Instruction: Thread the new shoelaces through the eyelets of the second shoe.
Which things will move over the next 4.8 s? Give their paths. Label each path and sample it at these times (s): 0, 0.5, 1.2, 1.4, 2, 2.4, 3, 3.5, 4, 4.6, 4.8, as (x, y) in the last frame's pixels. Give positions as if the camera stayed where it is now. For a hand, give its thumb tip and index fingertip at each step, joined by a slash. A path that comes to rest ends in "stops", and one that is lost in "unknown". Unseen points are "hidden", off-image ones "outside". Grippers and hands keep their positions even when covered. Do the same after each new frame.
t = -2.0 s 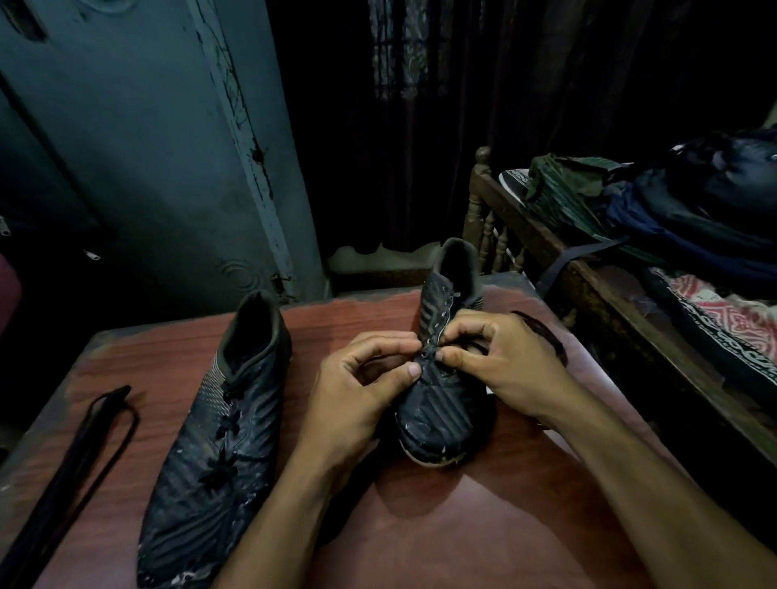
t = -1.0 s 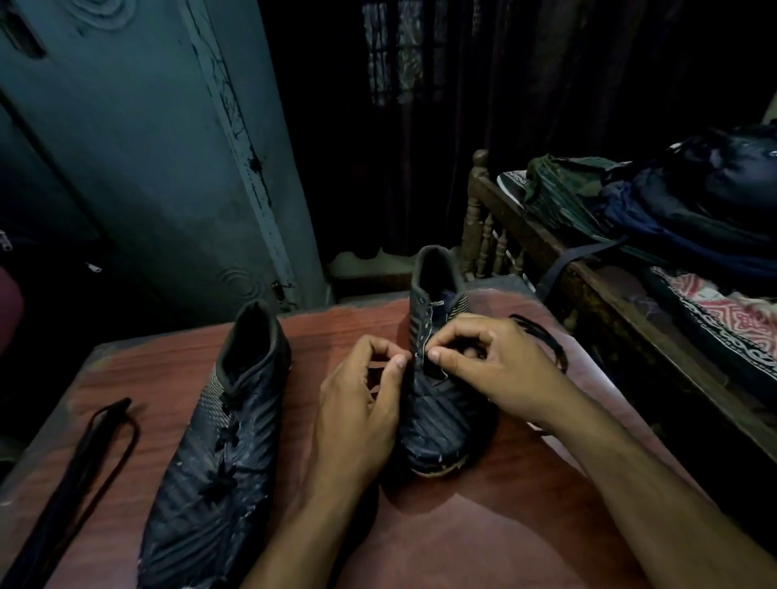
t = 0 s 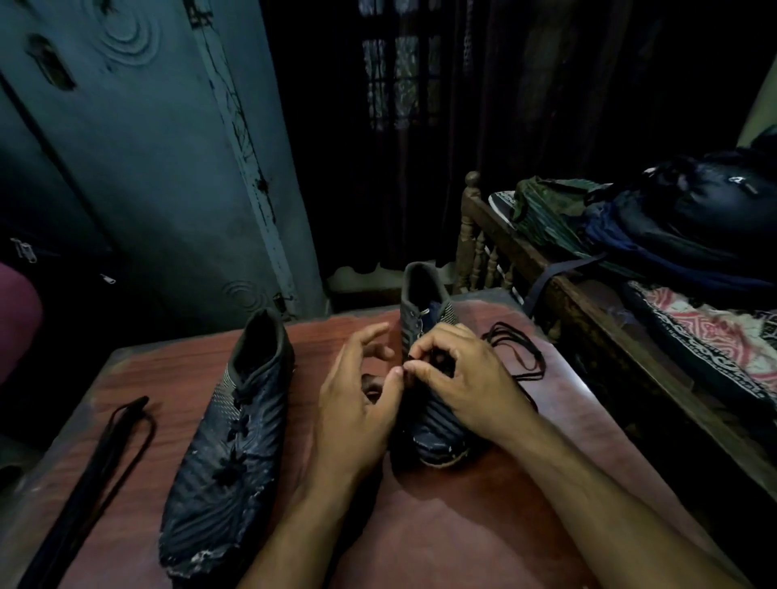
worn dark grey shoe: (431, 364) (443, 381) (456, 398) (456, 398) (456, 398) (456, 398) (456, 398) (464, 428) (458, 439) (453, 414) (470, 440)
black shoelace: (516, 352) (558, 409) (583, 492) (565, 486) (557, 446) (574, 449) (592, 467) (610, 495) (568, 494) (616, 587) (656, 557)
left hand: (397, 371)/(394, 328) (438, 423)/(427, 392) (618, 571)/(631, 523) (605, 585)/(611, 565) outside (609, 562)/(632, 561) (615, 583)/(627, 531) (601, 580)/(579, 572) (574, 584)/(528, 567) (537, 526)/(536, 493) (512, 502)/(517, 433)
right hand: (407, 364)/(412, 361) (585, 310)/(583, 312) (646, 550)/(626, 498) (626, 588)/(604, 556) (570, 579)/outside (596, 574)/outside (730, 553)/outside (769, 510)/(648, 487) (557, 553)/(503, 526) (604, 537)/outside outside

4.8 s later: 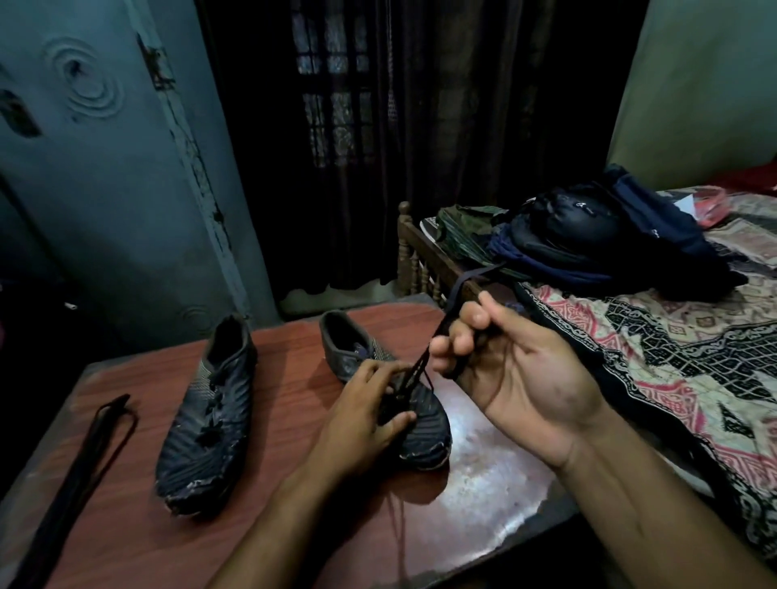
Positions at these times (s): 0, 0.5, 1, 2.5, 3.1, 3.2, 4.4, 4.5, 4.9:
worn dark grey shoe: (391, 386) (384, 382) (390, 384) (385, 387) (381, 379) (377, 372) (366, 360) stops
black shoelace: (427, 357) (435, 340) (448, 320) (434, 384) (417, 363) (406, 371) (383, 491) (392, 517) (374, 421)
left hand: (415, 414)/(413, 367) (412, 396)/(410, 373) (443, 399)/(433, 342) (429, 428)/(420, 371) (407, 409)/(401, 397) (403, 407)/(399, 397) (383, 379)/(380, 376) (381, 380)/(380, 377) (382, 388)/(381, 380)
right hand: (481, 292)/(478, 324) (503, 266)/(505, 299) (517, 246)/(522, 284) (444, 361)/(472, 396) (443, 324)/(473, 367) (426, 338)/(458, 379) (379, 484)/(423, 532) (377, 534)/(432, 582) (387, 392)/(405, 459)

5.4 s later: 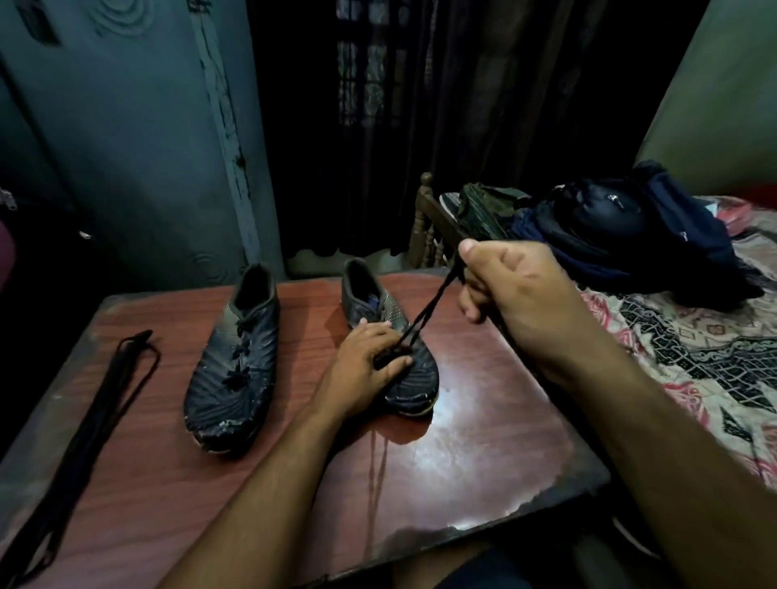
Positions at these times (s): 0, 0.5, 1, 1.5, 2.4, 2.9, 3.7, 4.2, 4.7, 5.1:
black shoelace: (432, 304) (403, 283) (398, 279) (420, 312) (431, 301) (447, 300) (429, 326) (432, 320) (422, 342) (418, 330)
left hand: (413, 359)/(404, 343) (399, 333)/(403, 337) (389, 326)/(383, 345) (378, 322)/(393, 308) (373, 319)/(375, 291) (367, 320)/(375, 292) (378, 294)/(364, 250) (353, 360)/(368, 317) (390, 357)/(389, 335) (411, 346)/(401, 360)
right hand: (460, 241)/(484, 290) (427, 191)/(448, 229) (388, 227)/(411, 239) (409, 266)/(431, 288) (417, 321)/(418, 337) (522, 201)/(486, 205) (431, 336)/(455, 304) (474, 300)/(469, 312) (432, 287)/(414, 282) (431, 316)/(412, 304)

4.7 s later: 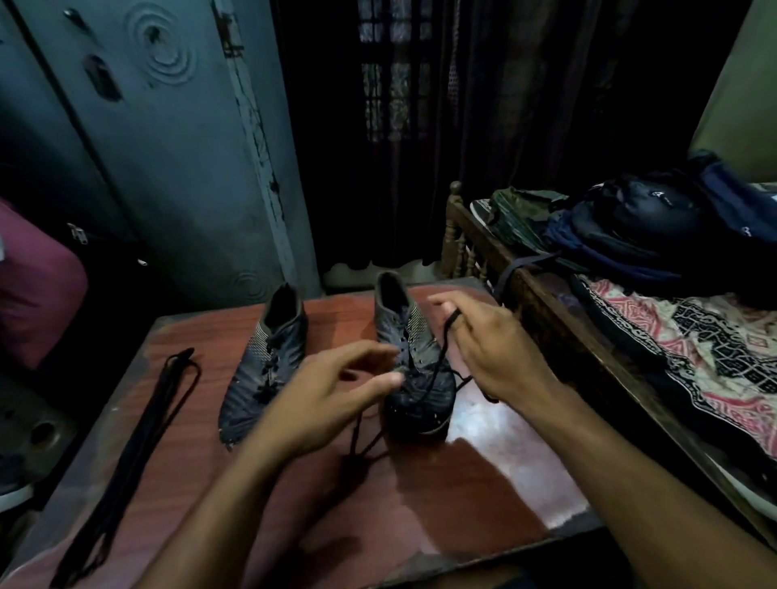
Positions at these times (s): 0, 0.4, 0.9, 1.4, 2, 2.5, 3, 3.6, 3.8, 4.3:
worn dark grey shoe: (413, 355) (413, 355) (415, 348) (416, 325) (415, 323) (418, 325) (418, 325) (410, 318) stops
black shoelace: (438, 361) (435, 348) (476, 381) (474, 349) (466, 348) (462, 351) (463, 348) (403, 381) (396, 380) (378, 348)
left hand: (403, 377)/(404, 355) (426, 366)/(415, 380) (408, 363)/(410, 341) (405, 339)/(409, 327) (411, 336)/(414, 325) (422, 335)/(420, 324) (422, 332)/(424, 330) (381, 311)/(383, 322) (373, 310)/(375, 312) (352, 304)/(365, 296)
right hand: (447, 305)/(430, 300) (449, 333)/(431, 321) (441, 335)/(430, 320) (432, 319)/(423, 313) (429, 330)/(427, 312) (425, 329)/(430, 318) (417, 330)/(429, 326) (413, 355)/(413, 312) (413, 345)/(415, 312) (419, 336)/(416, 316)

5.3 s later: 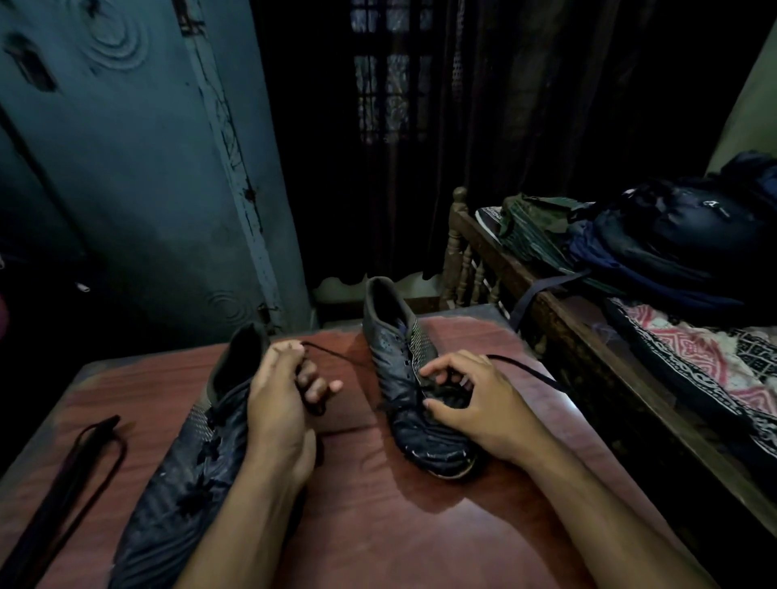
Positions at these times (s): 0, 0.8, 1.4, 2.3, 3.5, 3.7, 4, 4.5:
black shoelace: (346, 358) (404, 396) (366, 413) (357, 412) (410, 410) (410, 413) (414, 414) (416, 409)
left hand: (300, 349)/(301, 357) (386, 394)/(369, 396) (354, 367)/(353, 378) (321, 359)/(328, 370) (400, 401)/(395, 393) (403, 407)/(407, 391) (397, 388)/(392, 392) (389, 389)/(406, 381)
right hand: (425, 404)/(423, 377) (424, 404)/(427, 387) (435, 385)/(428, 382) (433, 387)/(414, 384) (430, 407)/(422, 400) (428, 404)/(422, 402) (438, 405)/(430, 404) (434, 398)/(431, 396)

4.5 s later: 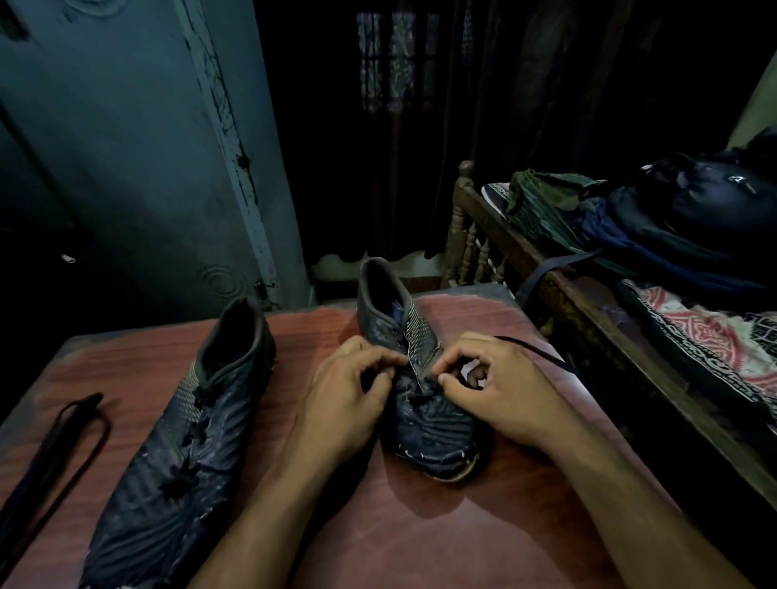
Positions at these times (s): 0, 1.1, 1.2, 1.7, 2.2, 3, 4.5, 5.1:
worn dark grey shoe: (416, 368) (428, 367) (429, 367) (433, 370) (435, 369) (433, 367) (435, 379) (460, 406)
black shoelace: (419, 391) (439, 398) (441, 400) (439, 399) (439, 390) (435, 392) (426, 391) (491, 370)
left hand: (390, 370)/(409, 361) (431, 383)/(438, 369) (433, 385)/(439, 373) (424, 377)/(437, 376) (396, 384)/(440, 366) (424, 376)/(434, 378) (411, 381)/(428, 366) (449, 399)/(437, 391)
right hand: (438, 380)/(435, 378) (446, 374)/(464, 388) (446, 374)/(466, 389) (447, 382)/(451, 367) (455, 369)/(457, 379) (443, 390)/(437, 381) (444, 391)/(429, 381) (487, 416)/(477, 408)

